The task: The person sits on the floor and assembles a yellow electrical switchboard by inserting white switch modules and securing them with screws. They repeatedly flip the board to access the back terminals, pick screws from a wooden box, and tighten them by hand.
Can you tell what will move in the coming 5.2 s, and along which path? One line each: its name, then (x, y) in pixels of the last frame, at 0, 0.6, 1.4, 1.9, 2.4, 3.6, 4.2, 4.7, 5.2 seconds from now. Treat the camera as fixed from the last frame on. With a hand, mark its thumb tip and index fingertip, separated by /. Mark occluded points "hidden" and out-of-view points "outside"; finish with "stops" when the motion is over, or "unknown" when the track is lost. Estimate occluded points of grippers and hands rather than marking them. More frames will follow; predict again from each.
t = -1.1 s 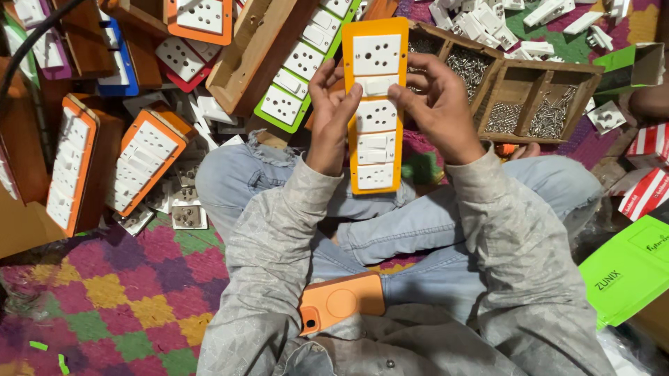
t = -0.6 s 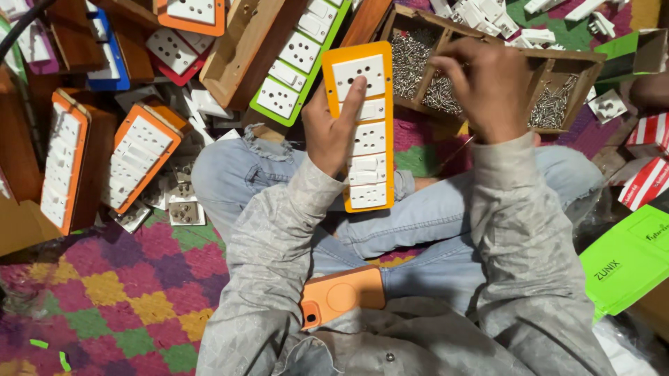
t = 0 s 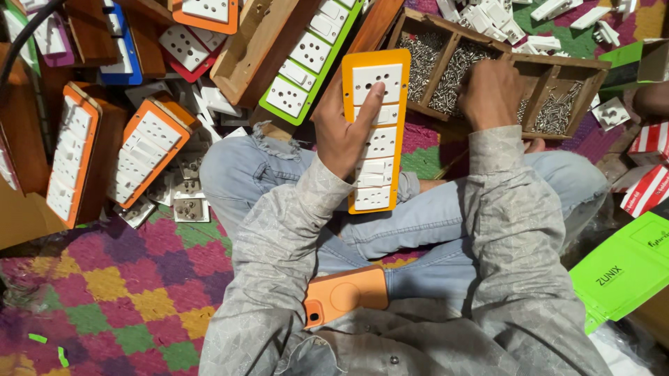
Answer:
yellow switchboard with white sockets: (374, 132) (377, 133) (376, 136) (359, 123) (418, 127) (351, 42) (335, 42) stops
small metal screw: hidden (433, 76) (397, 84) hidden hidden hidden hidden hidden hidden
small metal nut: hidden hidden hidden hidden hidden hidden (400, 66) (370, 82) (367, 81)
left hand: (378, 89)/(368, 73) (384, 90)/(373, 78) (383, 91)/(372, 77) (346, 70)/(337, 60) (390, 104)/(380, 59) (322, 82)/(370, 69) (309, 76)/(363, 63) (308, 79)/(349, 62) (308, 79)/(349, 62)
right hand: (463, 90)/(470, 86) (442, 74)/(443, 69) (397, 83)/(412, 86) (384, 112)/(387, 108) (428, 106)/(411, 92) (409, 86)/(407, 80) (403, 68)/(404, 61) (378, 89)/(378, 76) (374, 89)/(372, 75)

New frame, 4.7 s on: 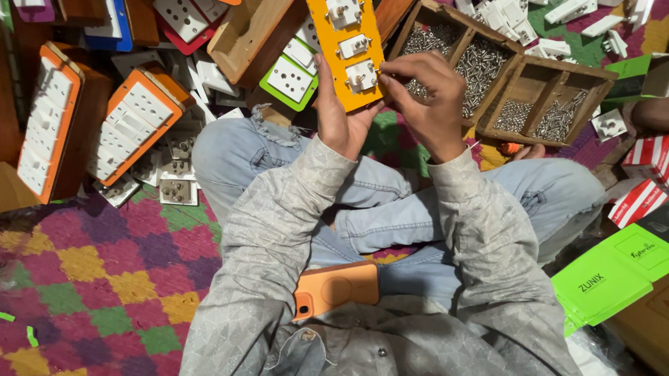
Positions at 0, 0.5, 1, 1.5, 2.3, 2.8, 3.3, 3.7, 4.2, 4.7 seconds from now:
yellow switchboard with white sockets: (344, 25) (343, 24) (343, 23) (344, 23) (342, 23) (342, 23) (339, 22) (337, 22) (405, 7) (443, 54)
small metal nut: (379, 70) (376, 69) (376, 69) (377, 71) (376, 89) hidden hidden hidden hidden hidden
left hand: (312, 61)/(356, 47) (312, 61)/(357, 46) (310, 59)/(359, 46) (313, 60)/(359, 45) (311, 57)/(360, 44) (310, 59)/(355, 42) (309, 57)/(358, 43) (307, 59)/(356, 43) (367, 70)/(377, 65) (399, 74)/(406, 51)
right hand: (387, 78)/(388, 65) (382, 78)/(381, 63) (381, 78)/(383, 63) (383, 78)/(383, 66) (380, 93)/(382, 80) (380, 99)/(385, 71) (380, 94)/(390, 73) (378, 94)/(387, 67) (405, 74)/(415, 40) (607, 38)/(546, 4)

